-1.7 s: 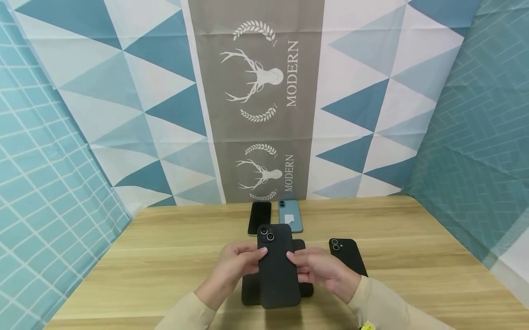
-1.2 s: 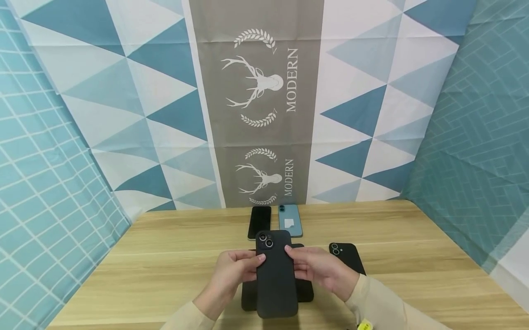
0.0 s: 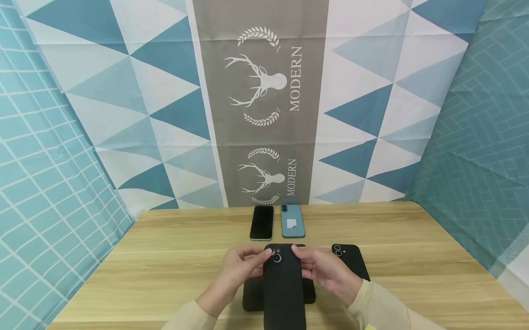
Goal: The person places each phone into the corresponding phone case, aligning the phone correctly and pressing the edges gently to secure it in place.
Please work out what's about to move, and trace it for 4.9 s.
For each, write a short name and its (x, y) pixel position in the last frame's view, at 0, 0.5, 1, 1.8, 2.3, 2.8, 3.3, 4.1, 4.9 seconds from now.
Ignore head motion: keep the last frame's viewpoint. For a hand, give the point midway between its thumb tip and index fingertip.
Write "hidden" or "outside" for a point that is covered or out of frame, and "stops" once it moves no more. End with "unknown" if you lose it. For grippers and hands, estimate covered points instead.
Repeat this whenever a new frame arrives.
smartphone in black case: (283, 287) (284, 287) (283, 291) (287, 279) (283, 267) (241, 245) (220, 257) (215, 261) (228, 267)
black phone case with square camera cutout: (308, 285) (308, 285) (308, 285) (308, 285) (308, 285) (308, 285) (308, 285) (298, 263) (301, 265)
left hand: (265, 256) (266, 257) (265, 258) (268, 264) (261, 266) (220, 255) (202, 266) (195, 270) (194, 264)
right hand: (283, 251) (282, 253) (282, 254) (287, 243) (290, 237) (303, 241) (296, 250) (291, 267) (296, 275)

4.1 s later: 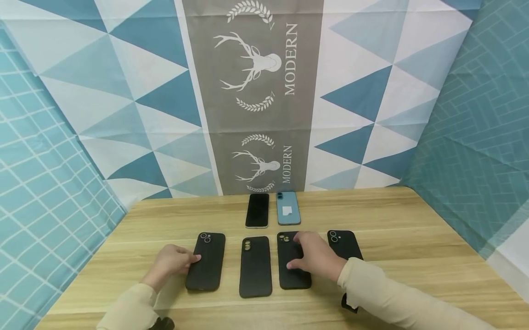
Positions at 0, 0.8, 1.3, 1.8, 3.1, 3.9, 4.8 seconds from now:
smartphone in black case: (206, 261) (217, 270) stops
black phone case with square camera cutout: (293, 260) (297, 261) (299, 264) (305, 263) (316, 261) (323, 261) (304, 243)
pale blue smartphone: (257, 210) (257, 210) (257, 210) (259, 207) (250, 206) (244, 211) (248, 207)
left hand: (190, 261) (188, 256) (246, 221) (264, 223) (236, 210) (230, 217) (233, 218)
right hand: (286, 257) (292, 264) (292, 271) (291, 270) (294, 270) (308, 263) (303, 232)

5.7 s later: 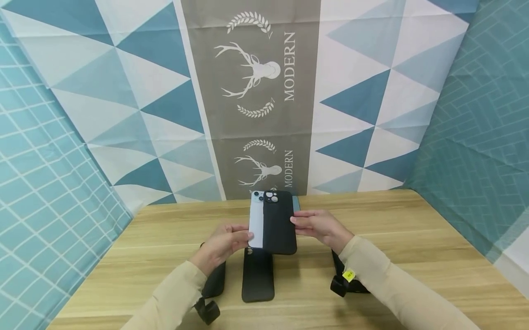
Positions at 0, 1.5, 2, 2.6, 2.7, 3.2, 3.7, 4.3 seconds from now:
black phone case with square camera cutout: (279, 223) (280, 231) (277, 230) (275, 232) (275, 233) (275, 237) (272, 243) (277, 249)
pale blue smartphone: (259, 220) (274, 231) (277, 230) (275, 232) (275, 233) (275, 237) (272, 243) (277, 249)
left hand: (248, 235) (264, 241) (265, 241) (262, 244) (263, 245) (262, 251) (261, 250) (265, 256)
right hand: (288, 219) (283, 229) (282, 230) (277, 248) (277, 251) (277, 256) (276, 264) (281, 242)

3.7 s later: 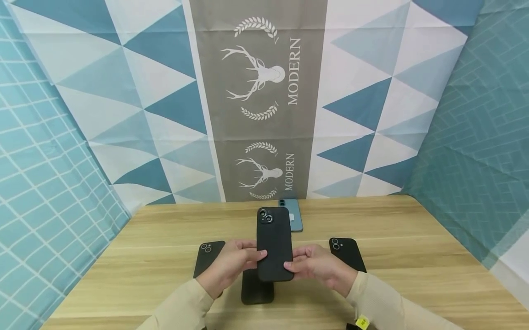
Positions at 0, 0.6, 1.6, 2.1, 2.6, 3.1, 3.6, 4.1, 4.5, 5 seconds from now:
black phone case with square camera cutout: (274, 244) (279, 251) (273, 263) (279, 272) (275, 277) (277, 284) (278, 283) (272, 276) (273, 274) (273, 269)
pale blue smartphone: (274, 244) (279, 251) (273, 263) (279, 272) (275, 277) (277, 284) (278, 283) (272, 276) (273, 274) (273, 269)
left hand: (263, 251) (267, 257) (259, 249) (264, 256) (257, 248) (263, 252) (260, 246) (255, 237) (258, 240) (257, 243)
right hand: (278, 265) (283, 243) (275, 251) (281, 248) (275, 252) (275, 248) (275, 247) (272, 252) (275, 248) (275, 245)

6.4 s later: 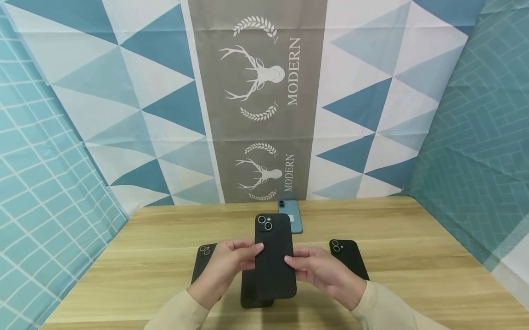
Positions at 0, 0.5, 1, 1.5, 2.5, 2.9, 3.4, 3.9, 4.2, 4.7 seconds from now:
black phone case with square camera cutout: (275, 256) (279, 250) (279, 248) (276, 241) (290, 263) (302, 264) (312, 267) (311, 266) (312, 267) (314, 271)
pale blue smartphone: (275, 256) (279, 250) (279, 248) (276, 241) (290, 263) (302, 264) (312, 267) (311, 266) (312, 267) (314, 271)
left hand: (258, 246) (263, 246) (263, 250) (262, 244) (272, 289) (255, 281) (215, 269) (209, 279) stops
right hand: (276, 258) (279, 255) (279, 252) (276, 263) (290, 260) (304, 261) (313, 262) (317, 259) (316, 257) (318, 255)

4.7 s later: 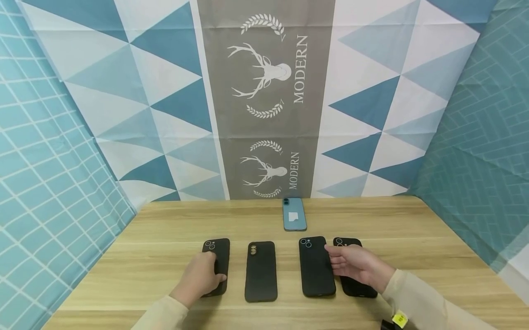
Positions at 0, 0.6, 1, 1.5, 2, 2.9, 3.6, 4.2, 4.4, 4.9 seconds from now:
black phone case with vertical camera cutout: (261, 270) (261, 270) (261, 270) (261, 272) (264, 271) (267, 272) (270, 271) (264, 276) (268, 267) (276, 240)
teal smartphone with white sticker: (294, 214) (294, 214) (294, 214) (294, 214) (295, 214) (299, 217) (312, 211) (317, 200) (317, 198) (306, 210)
left hand: (214, 274) (237, 275) (258, 275) (266, 278) (266, 283) (260, 285) (255, 267) (251, 262) (253, 255) (255, 232)
right hand: (322, 252) (314, 244) (302, 225) (292, 217) (285, 224) (297, 227) (312, 214) (321, 200) (322, 200) (311, 213)

